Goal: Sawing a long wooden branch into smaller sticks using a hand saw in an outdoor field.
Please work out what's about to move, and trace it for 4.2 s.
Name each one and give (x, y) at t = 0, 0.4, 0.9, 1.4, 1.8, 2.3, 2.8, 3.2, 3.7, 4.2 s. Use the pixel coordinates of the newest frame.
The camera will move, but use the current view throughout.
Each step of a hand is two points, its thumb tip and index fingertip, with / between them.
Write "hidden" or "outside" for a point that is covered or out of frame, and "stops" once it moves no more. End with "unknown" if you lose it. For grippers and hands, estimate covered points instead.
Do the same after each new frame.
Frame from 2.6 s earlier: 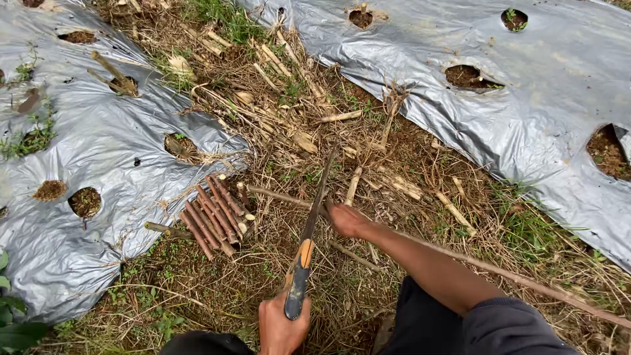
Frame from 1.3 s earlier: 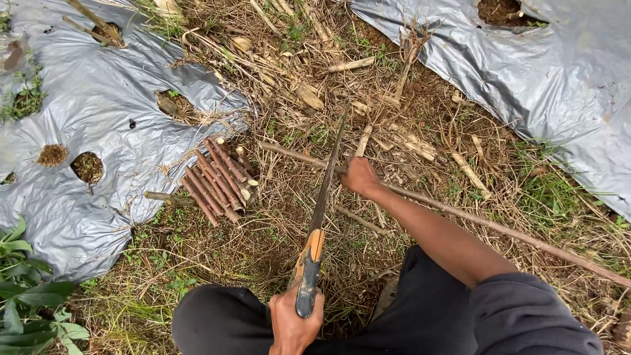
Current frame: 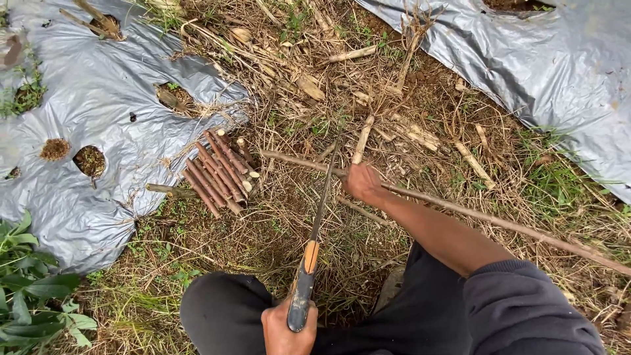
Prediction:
hand saw with orange and black handle: (313, 247) (317, 241) (317, 234) (311, 208) (288, 200) (288, 204) (282, 214) (312, 207) (317, 205) (319, 205)
long wooden branch: (446, 204) (450, 201) (444, 208) (450, 227) (486, 226) (479, 230) (452, 236) (453, 221) (451, 218) (452, 230)
left hand: (311, 303)/(298, 324) (316, 296)/(306, 315) (317, 286)/(307, 306) (314, 248)/(305, 266) (293, 247)/(288, 264) (294, 252)/(288, 269) (291, 262)/(282, 280) (316, 257)/(313, 270) (321, 255)/(318, 261) (322, 255)/(320, 263)
right hand: (347, 174)/(343, 175) (354, 174)/(353, 181) (349, 179)/(348, 190) (341, 197)/(337, 209) (344, 188)/(348, 185) (362, 194)/(361, 192) (337, 204)/(346, 207) (330, 177)/(346, 188) (330, 176)/(345, 186) (329, 191)/(339, 201)

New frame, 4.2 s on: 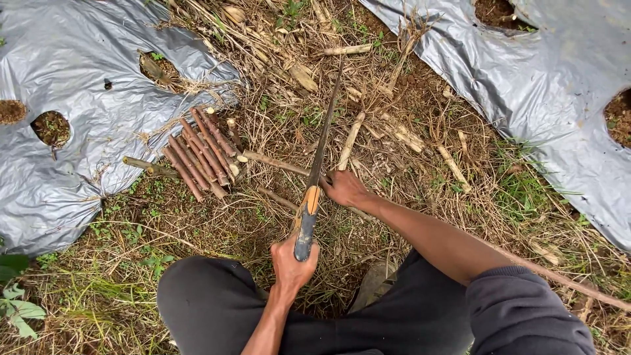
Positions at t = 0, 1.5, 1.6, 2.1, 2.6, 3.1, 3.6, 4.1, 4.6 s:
hand saw with orange and black handle: (313, 192) (303, 203) (301, 192) (298, 195) (295, 209) (305, 206) (302, 207) (304, 193) (309, 194)
long wooden branch: (439, 225) (429, 220) (430, 220) (428, 214) (426, 215) (430, 213) (426, 211) stops
left hand: (312, 243)/(310, 251) (304, 244)/(296, 264) (303, 233)/(297, 252) (298, 240)/(287, 260) (296, 254)/(287, 274) (303, 258)/(294, 277) (301, 256)/(291, 277) (302, 241)/(294, 257) (307, 246)/(301, 262)
right hand: (321, 180)/(330, 190) (329, 180)/(329, 188) (326, 178)/(326, 189) (325, 173)/(324, 181) (329, 174)/(326, 181) (330, 171)/(332, 180) (324, 172)/(326, 183) (322, 175)/(325, 184) (329, 172)/(329, 182)

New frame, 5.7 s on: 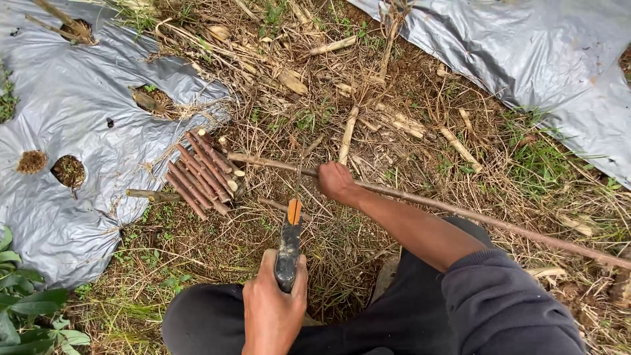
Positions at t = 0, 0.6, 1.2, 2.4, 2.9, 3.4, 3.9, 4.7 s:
hand saw with orange and black handle: (295, 212) (302, 221) (297, 220) (265, 194) (275, 182) (246, 168) (215, 184) (292, 190)
long wooden branch: (430, 202) (431, 191) (428, 197) (411, 215) (388, 179) (362, 169) (460, 234) (448, 199)
left hand: (303, 260)/(288, 274) (311, 279)/(295, 283) (305, 273)/(293, 281) (269, 248)/(267, 244) (275, 228)/(273, 219) (256, 213)/(247, 220) (224, 229)/(220, 230) (294, 251)/(284, 250)
right hand: (322, 173)/(323, 182) (327, 162)/(330, 170) (322, 170)/(326, 180) (331, 191)/(334, 191) (367, 183)/(366, 178) (343, 170)/(351, 165) (339, 211)/(352, 206) (319, 146)/(335, 153)

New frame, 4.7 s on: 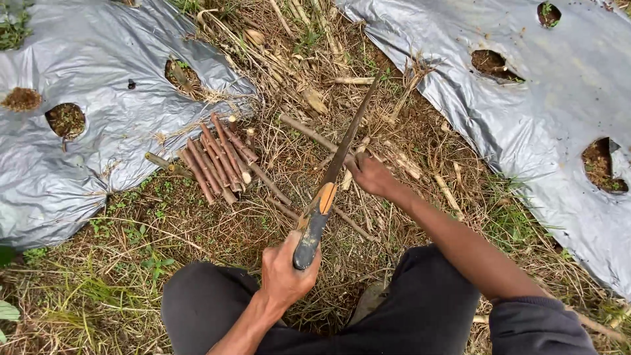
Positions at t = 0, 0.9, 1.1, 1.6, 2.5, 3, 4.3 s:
hand saw with orange and black handle: (329, 191) (341, 209) (341, 211) (340, 217) (322, 240) (327, 227) (328, 241)
long wooden branch: (454, 234) (438, 228) (440, 230) (436, 239) (436, 225) (426, 233) (439, 222)
left hand: (318, 249)/(309, 246) (341, 266)/(330, 260) (350, 267)/(342, 254) (344, 273)/(326, 262) (321, 292)/(307, 300) (321, 283)/(312, 285) (321, 301)/(310, 311)
right hand: (347, 161)/(356, 172) (349, 184)/(347, 179) (343, 179)/(344, 181) (336, 195)/(339, 201) (337, 179)/(341, 183) (338, 195)/(334, 188) (347, 177)/(346, 179)

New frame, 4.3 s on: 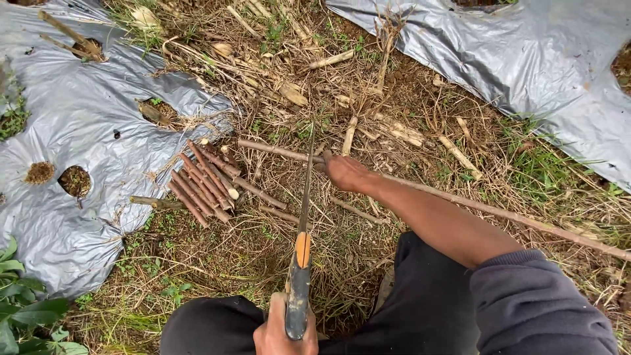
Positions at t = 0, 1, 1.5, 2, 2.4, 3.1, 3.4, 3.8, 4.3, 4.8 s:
hand saw with orange and black handle: (303, 243) (305, 243) (304, 255) (306, 245) (307, 247) (302, 215) (307, 247) (306, 233) (305, 242) (301, 234)
long wooden branch: (434, 191) (431, 195) (432, 188) (428, 203) (432, 194) (423, 210) (430, 198) (430, 199) (431, 191) (428, 203)
left hand: (305, 305)/(294, 317) (313, 294)/(302, 310) (306, 307)/(296, 335) (310, 299)/(302, 291) (312, 307)/(302, 308) (307, 274)/(299, 262) (315, 308)/(306, 309) (313, 292)/(303, 293) (307, 305)/(296, 306) (305, 290)/(298, 288)
right hand: (324, 168)/(326, 170) (322, 176)/(331, 175) (348, 167)/(344, 170) (344, 185)/(335, 193) (344, 169)/(340, 178) (336, 185)/(328, 193) (341, 176)/(335, 183) (335, 178)/(334, 184) (338, 164)/(341, 169) (340, 185)/(328, 183)

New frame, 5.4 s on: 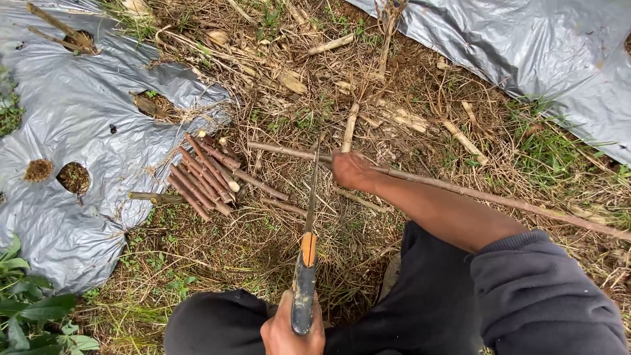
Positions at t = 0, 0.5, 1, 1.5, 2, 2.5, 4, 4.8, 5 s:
hand saw with orange and black handle: (309, 243) (305, 230) (305, 220) (301, 211) (298, 210) (302, 216) (233, 123) (220, 124) (238, 130)
long wooden branch: (440, 184) (428, 184) (424, 184) (420, 185) (418, 190) (461, 191) (292, 225) stops
short cut stick: hidden hidden hidden hidden hidden hidden (340, 183) (267, 198) (273, 196)
left hand: (315, 297)/(307, 308) (310, 283)/(302, 297) (308, 271)/(303, 284) (306, 262)/(301, 274) (305, 258)/(303, 263) (308, 263)/(305, 278) (243, 170)/(239, 170) (238, 168)/(238, 175) (253, 178)/(250, 183)
right hand: (333, 165)/(334, 169) (339, 175)/(331, 171) (335, 175)/(328, 158) (335, 179)/(324, 173) (329, 184)/(318, 175) (340, 171)/(330, 165) (347, 192)/(345, 183) (270, 209)/(279, 191) (269, 205)/(280, 191)

